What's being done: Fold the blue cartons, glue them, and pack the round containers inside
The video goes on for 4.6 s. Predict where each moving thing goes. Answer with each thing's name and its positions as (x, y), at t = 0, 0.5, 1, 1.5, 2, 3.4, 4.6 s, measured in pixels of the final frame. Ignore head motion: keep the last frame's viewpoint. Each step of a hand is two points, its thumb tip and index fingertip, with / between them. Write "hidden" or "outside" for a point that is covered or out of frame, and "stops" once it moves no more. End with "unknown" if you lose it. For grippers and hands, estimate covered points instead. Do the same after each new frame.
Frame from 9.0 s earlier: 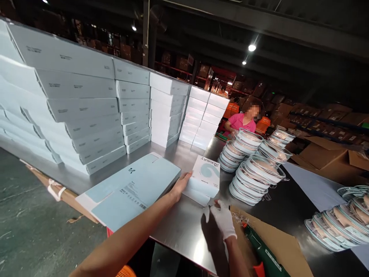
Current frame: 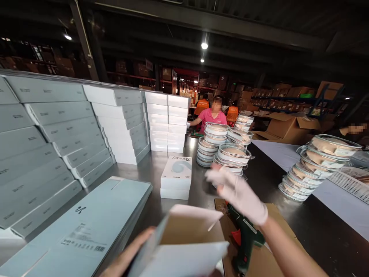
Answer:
green hot glue gun: (245, 231) (245, 231) (245, 231) (245, 231) (245, 231) (208, 237) (239, 229)
light blue carton: hidden (163, 235) (179, 249) (179, 241) (178, 232) (177, 230) (184, 230)
round clear beauty container: (234, 154) (230, 150) (200, 195) (180, 229) hidden hidden hidden
right hand: (211, 178)/(207, 167) (237, 135)/(238, 138) (213, 169)/(213, 170) (200, 251)/(198, 212) (195, 230)/(195, 211) (205, 252)/(206, 231) (239, 225)/(241, 216)

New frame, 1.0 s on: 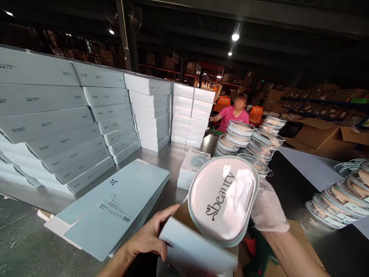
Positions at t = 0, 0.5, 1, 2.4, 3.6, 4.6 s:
green hot glue gun: (261, 250) (261, 250) (261, 250) (227, 245) (260, 245) (261, 245)
light blue carton: (196, 248) (197, 240) (197, 231) (195, 228) (202, 230) (204, 236)
round clear beauty container: (223, 199) (197, 227) hidden hidden hidden hidden
left hand: (169, 263)/(187, 209) (172, 248)/(174, 213) (174, 232)/(183, 221) (196, 229)/(198, 207) (185, 248)/(192, 219) (168, 214)/(173, 199)
right hand: (242, 175)/(240, 176) (220, 258)/(217, 215) (214, 234)/(214, 213) (222, 260)/(225, 238) (260, 241)/(262, 231) (217, 255)/(229, 218)

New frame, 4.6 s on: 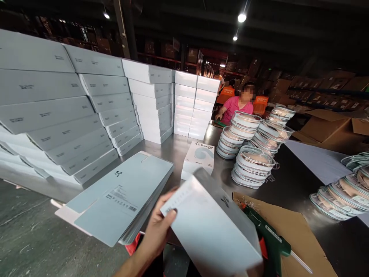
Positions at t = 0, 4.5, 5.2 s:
green hot glue gun: (269, 237) (250, 260) (273, 237)
light blue carton: (210, 227) (203, 150) (203, 150)
light blue carton: (118, 194) (195, 249) (198, 255)
left hand: (174, 205)/(178, 191) (182, 261)/(186, 235) (179, 274)/(185, 247)
right hand: (223, 245)/(235, 210) outside (234, 275)/(243, 221)

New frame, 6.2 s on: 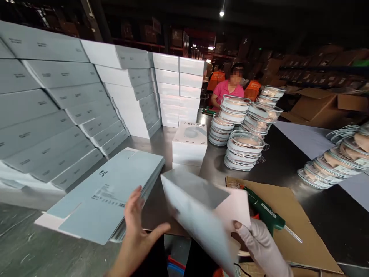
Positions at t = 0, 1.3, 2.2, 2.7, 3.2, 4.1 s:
green hot glue gun: (265, 212) (265, 212) (256, 203) (240, 208) (213, 216) (269, 216)
light blue carton: (205, 215) (199, 217) (195, 211) (197, 203) stops
round clear beauty container: (247, 142) (225, 177) hidden hidden hidden hidden
left hand: (168, 218)/(151, 193) (181, 226)/(185, 184) (177, 218)/(184, 202) (186, 224)/(189, 196) (196, 208)/(200, 189) (186, 220)/(193, 196)
right hand: (231, 223)/(225, 240) (251, 154)/(245, 158) (247, 210)/(253, 204) unknown

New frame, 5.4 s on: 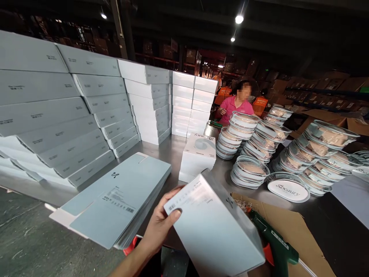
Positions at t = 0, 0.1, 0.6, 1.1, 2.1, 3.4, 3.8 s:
green hot glue gun: (274, 242) (274, 242) (274, 242) (274, 242) (274, 242) (292, 249) hidden
light blue carton: (214, 227) (235, 184) (202, 138) stops
light blue carton: (118, 196) (118, 196) (118, 196) (119, 185) (193, 223) (196, 257) (191, 245)
left hand: (175, 203)/(178, 187) (176, 203)/(172, 181) (127, 183)/(128, 177) (109, 168)/(92, 172) (177, 224)/(178, 198) (174, 275)/(184, 238) (183, 260)/(191, 232)
right hand: (219, 255)/(240, 215) (229, 231)/(244, 198) (207, 155)/(204, 140) (218, 208)/(217, 200) (238, 231)/(259, 193) outside/(271, 265) unknown

